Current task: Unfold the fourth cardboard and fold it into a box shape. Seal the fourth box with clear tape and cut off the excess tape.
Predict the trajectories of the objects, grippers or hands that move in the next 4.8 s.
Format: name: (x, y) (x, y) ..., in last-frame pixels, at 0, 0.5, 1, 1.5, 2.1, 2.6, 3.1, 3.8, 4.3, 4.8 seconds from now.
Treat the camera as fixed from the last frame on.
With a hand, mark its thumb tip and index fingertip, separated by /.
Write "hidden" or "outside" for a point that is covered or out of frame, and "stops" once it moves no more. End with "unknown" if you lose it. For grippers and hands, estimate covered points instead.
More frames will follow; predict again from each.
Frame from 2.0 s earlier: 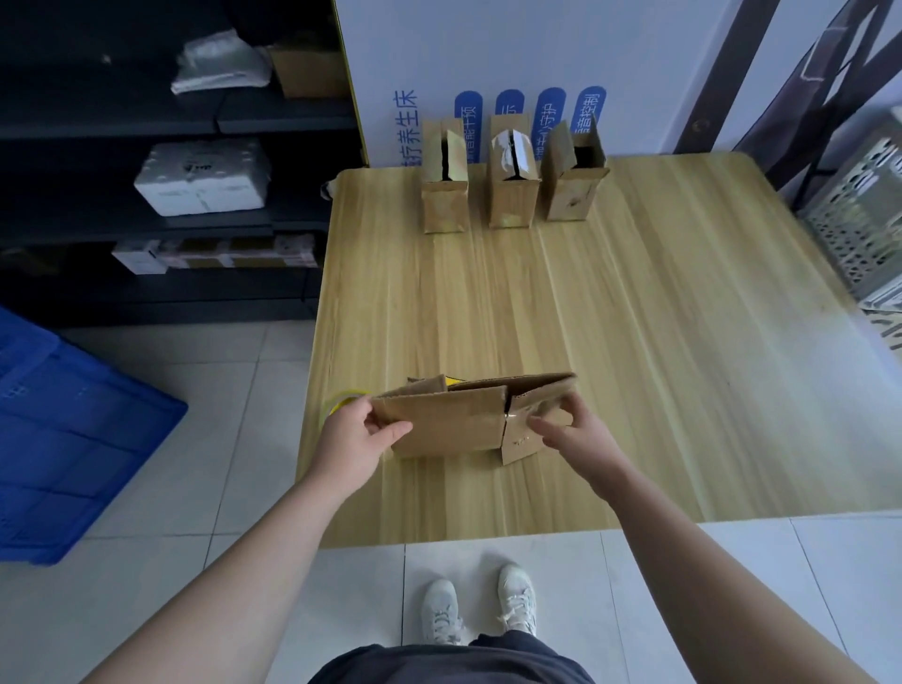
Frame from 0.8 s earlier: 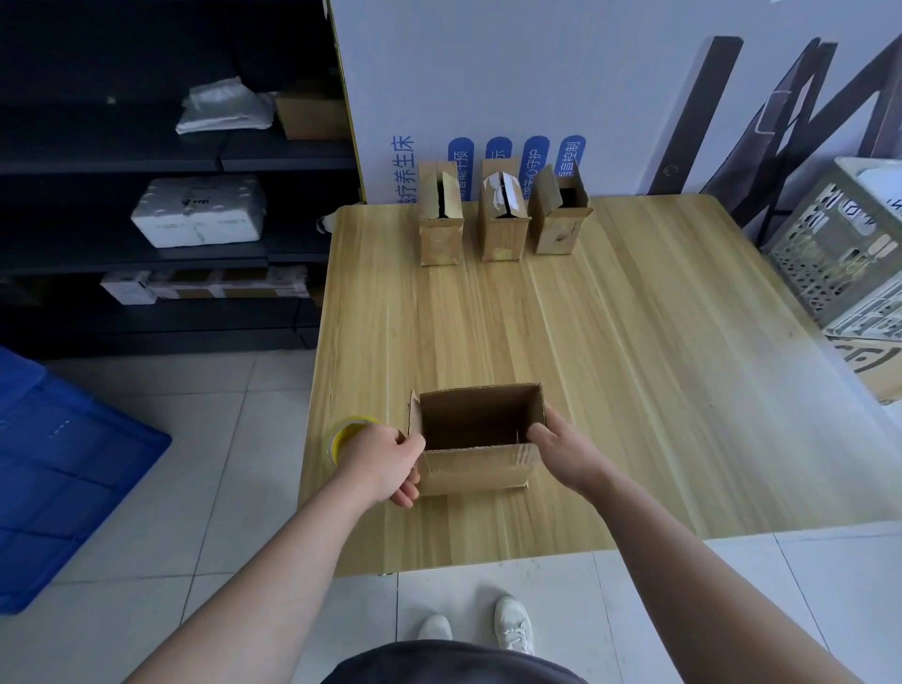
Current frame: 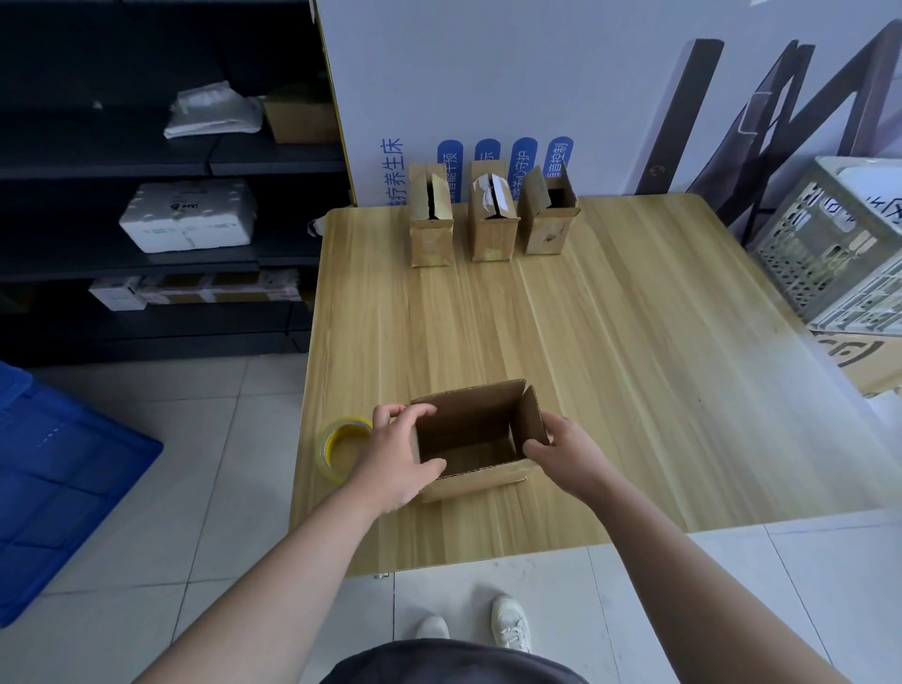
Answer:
brown cardboard box: (475, 439) (469, 436) (473, 443) (473, 432) (474, 447) (478, 448) (478, 445) (458, 446) (464, 444) (466, 452)
yellowish roll of clear tape: (347, 447) (347, 447) (347, 447) (347, 447) (347, 447) (347, 447) (347, 447) (347, 447) (378, 425) (442, 395)
left hand: (442, 457)/(435, 406) (447, 464)/(434, 392) (443, 460)/(421, 422) (435, 423)/(437, 411) (441, 448)/(437, 433) (432, 436)/(426, 428) (446, 447)/(448, 413) (429, 442)/(423, 400) (374, 454)/(373, 436) (445, 423)/(450, 406)
right hand: (530, 445)/(528, 448) (505, 441)/(507, 414) (523, 465)/(508, 419) (515, 438)/(505, 404) (528, 435)/(511, 420) (518, 417)/(508, 410) (521, 424)/(517, 398) (478, 459)/(482, 409) stops

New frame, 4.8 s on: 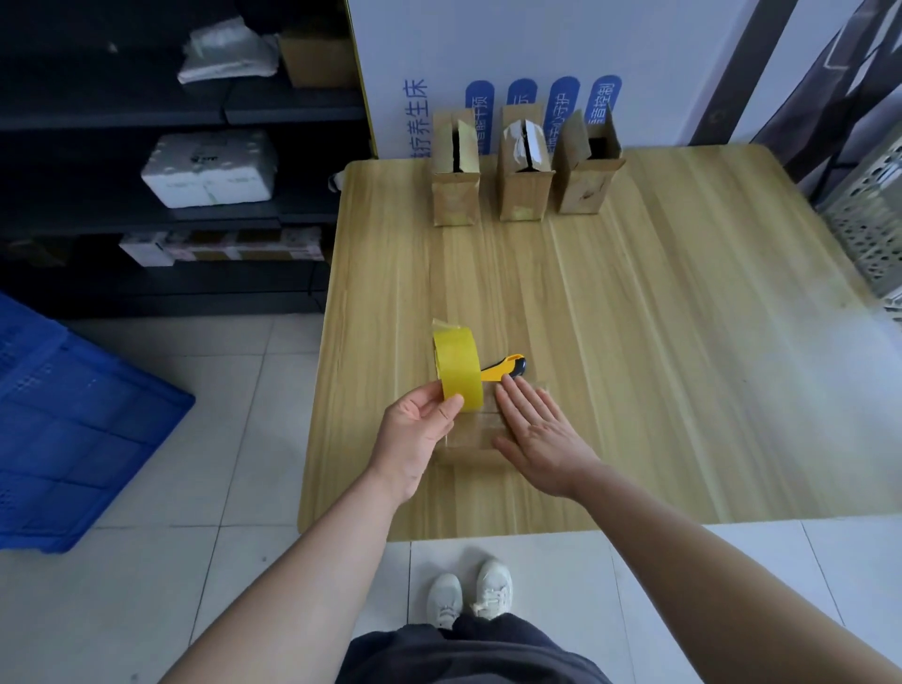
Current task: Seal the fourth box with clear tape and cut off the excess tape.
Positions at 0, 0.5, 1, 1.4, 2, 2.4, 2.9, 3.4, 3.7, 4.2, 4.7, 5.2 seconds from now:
yellowish roll of clear tape: (457, 368) (467, 380) (508, 383) (503, 381) (501, 387) (498, 388) (497, 391) (499, 389) (500, 387) (496, 386) (493, 384) (495, 370)
left hand: (460, 398)/(466, 380) (478, 428)/(470, 397) (461, 353)/(461, 371) (462, 351)/(462, 368) (464, 384)/(461, 378) (459, 360)/(461, 366) (466, 367)/(461, 370) (453, 355)/(453, 366) (456, 346)/(452, 355) (446, 369)/(451, 368) (425, 351)/(424, 363) (439, 418)/(452, 415)
right hand: (496, 432)/(501, 380) (491, 379)/(482, 387) (524, 367)/(511, 375) (515, 368)/(506, 373) (510, 377)/(501, 380) (508, 378)/(500, 382) (505, 382)/(497, 386) (507, 376)/(497, 379) (509, 374)/(498, 378) (505, 369)/(495, 375) (496, 366)/(486, 368) (498, 336)/(500, 366)

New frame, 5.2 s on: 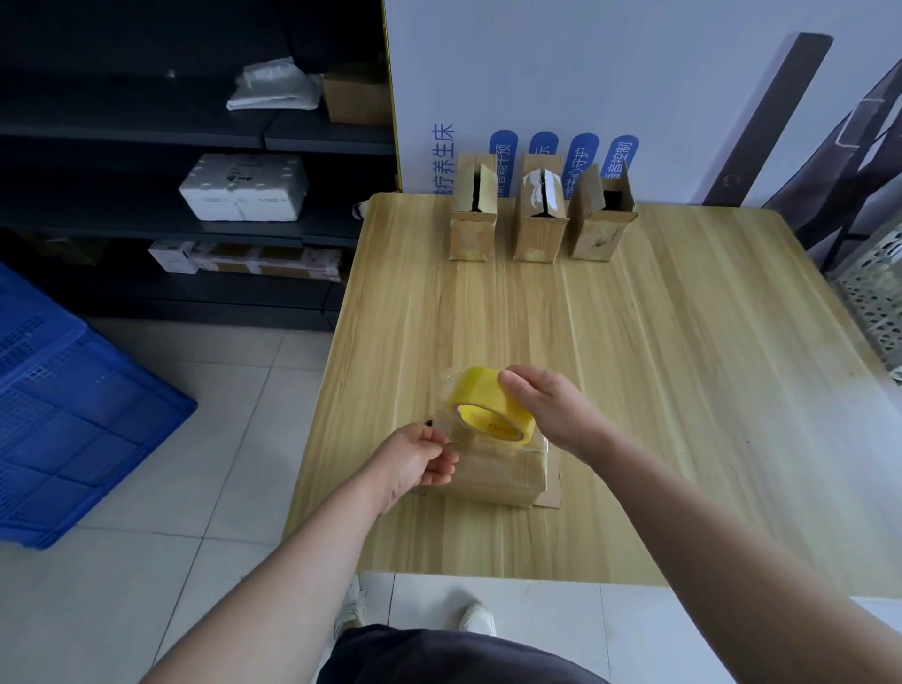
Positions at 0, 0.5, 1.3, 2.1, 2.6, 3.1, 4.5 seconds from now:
yellowish roll of clear tape: (495, 405) (492, 436) (551, 443) (602, 458) (599, 470) (591, 478) (578, 485)
left hand: (435, 447)/(448, 446) (435, 418)/(439, 434) (425, 424)/(424, 450) (415, 424)/(416, 446) (416, 428)/(417, 448) (425, 430)/(423, 450) (428, 446)/(429, 415)
right hand: (500, 372)/(499, 401) (487, 405)/(493, 430) (522, 410)/(563, 426) (561, 435)/(604, 450) (557, 444)/(597, 459) (551, 446)/(590, 465) (541, 444)/(571, 470)

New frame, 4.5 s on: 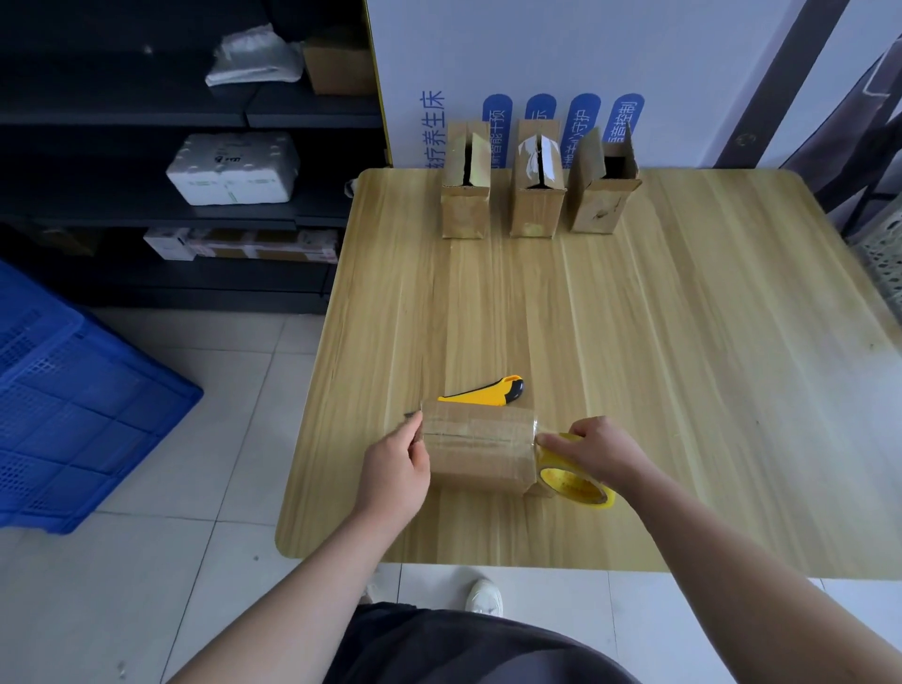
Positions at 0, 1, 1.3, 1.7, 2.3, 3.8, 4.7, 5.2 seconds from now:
brown cardboard box: (479, 447) (399, 436) (397, 442) (400, 444) (401, 445) (401, 445) (403, 439) (409, 441)
yellowish roll of clear tape: (575, 472) (479, 519) (480, 523) (483, 525) (483, 529) (484, 525) (468, 530) (436, 582)
yellow and black utility knife: (483, 394) (483, 394) (483, 394) (483, 394) (483, 394) (540, 452) hidden hidden
left hand: (417, 437)/(418, 405) (435, 455)/(418, 413) (436, 470)/(406, 413) (405, 445)/(381, 394) (447, 501)/(384, 487) (450, 493)/(447, 498) (439, 492)/(435, 502) (398, 532)/(402, 555)
right hand: (536, 431)/(568, 457) (486, 488)/(494, 516) (487, 492)/(499, 520) (489, 490)/(505, 520) (487, 494)/(503, 522) (527, 460)/(528, 451) (447, 466)/(426, 424) (443, 481)/(435, 433)

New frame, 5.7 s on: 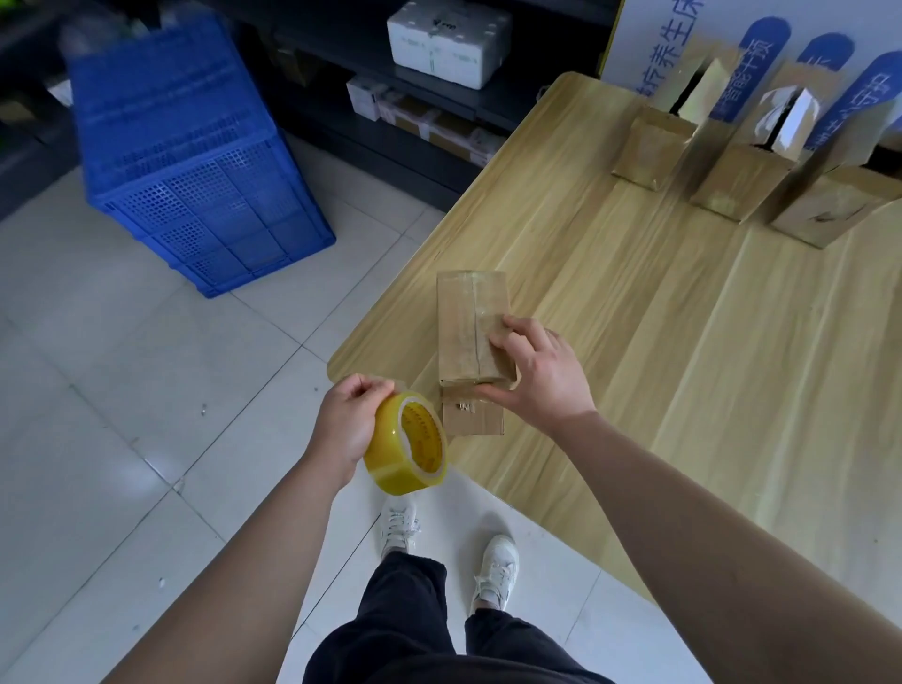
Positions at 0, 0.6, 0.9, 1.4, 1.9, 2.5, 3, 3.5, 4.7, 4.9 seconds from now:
brown cardboard box: (474, 338) (472, 349) (472, 349) (472, 349) (471, 334) (473, 341) (475, 346) (472, 349) (452, 278) (451, 285)
yellowish roll of clear tape: (406, 443) (422, 352) (463, 288) (537, 239) (544, 261) (531, 265) (527, 273) (533, 290) (518, 342) (516, 345)
left hand: (391, 382)/(393, 391) (380, 300)/(378, 304) (407, 246)/(404, 251) (411, 221)/(408, 231) (420, 271)/(421, 278) (417, 280)/(422, 291) (418, 287)/(425, 301) (424, 306)/(437, 288) (491, 275)/(472, 227) (500, 286)/(477, 229)
right hand: (477, 398)/(497, 347) (498, 353)/(500, 318) (468, 303)/(490, 316) (516, 220)/(548, 242) (509, 245)/(554, 256) (500, 255)/(547, 261) (499, 259)/(545, 270) (512, 274)/(552, 291) (532, 330)/(524, 342) (528, 334)/(523, 343)

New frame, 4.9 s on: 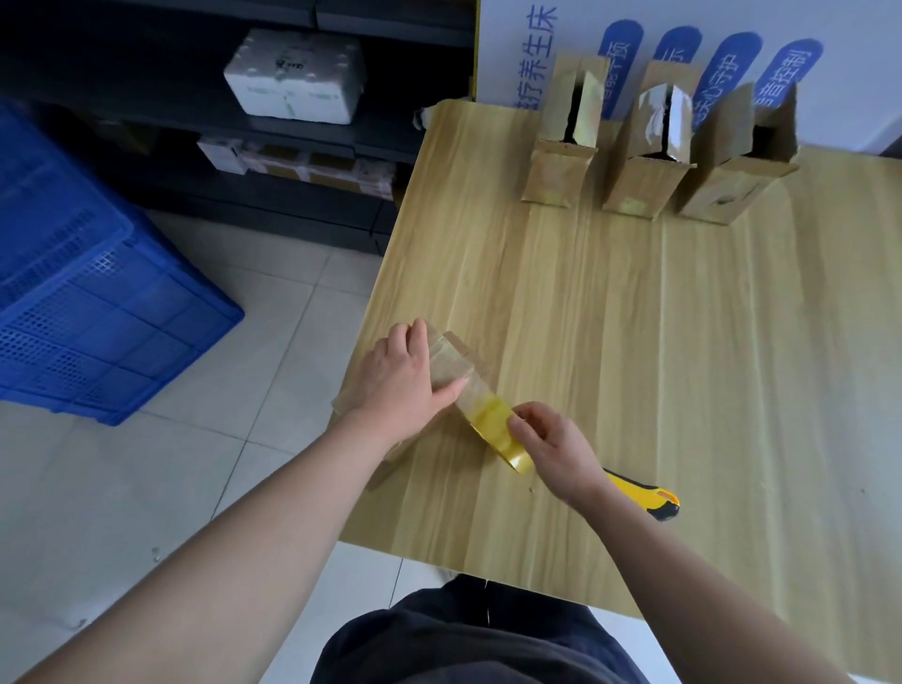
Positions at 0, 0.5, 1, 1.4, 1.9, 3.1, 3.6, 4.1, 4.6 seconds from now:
brown cardboard box: (409, 384) (404, 376) (415, 384) (405, 392) (405, 392) (403, 371) (401, 360) (402, 360) (466, 354)
yellowish roll of clear tape: (502, 433) (495, 429) (489, 448) (490, 451) (485, 449) (456, 458) (412, 469) (379, 448) (451, 473)
yellow and black utility knife: (638, 494) (638, 494) (638, 494) (638, 494) (579, 459) (571, 450) stops
left hand: (464, 377)/(416, 317) (464, 380)/(416, 320) (455, 397)/(415, 333) (465, 419)/(449, 418) (467, 412)/(457, 418) (453, 399)/(447, 416) (396, 411)/(391, 429) (363, 392)/(356, 411) (438, 406)/(430, 428)
right hand: (510, 417)/(508, 429) (509, 422)/(499, 422) (506, 447)/(495, 442) (506, 450)/(493, 444) (572, 475)/(578, 455) (459, 376)/(450, 329) (449, 394)/(451, 338) (447, 392)/(445, 336) (526, 351)/(487, 291)

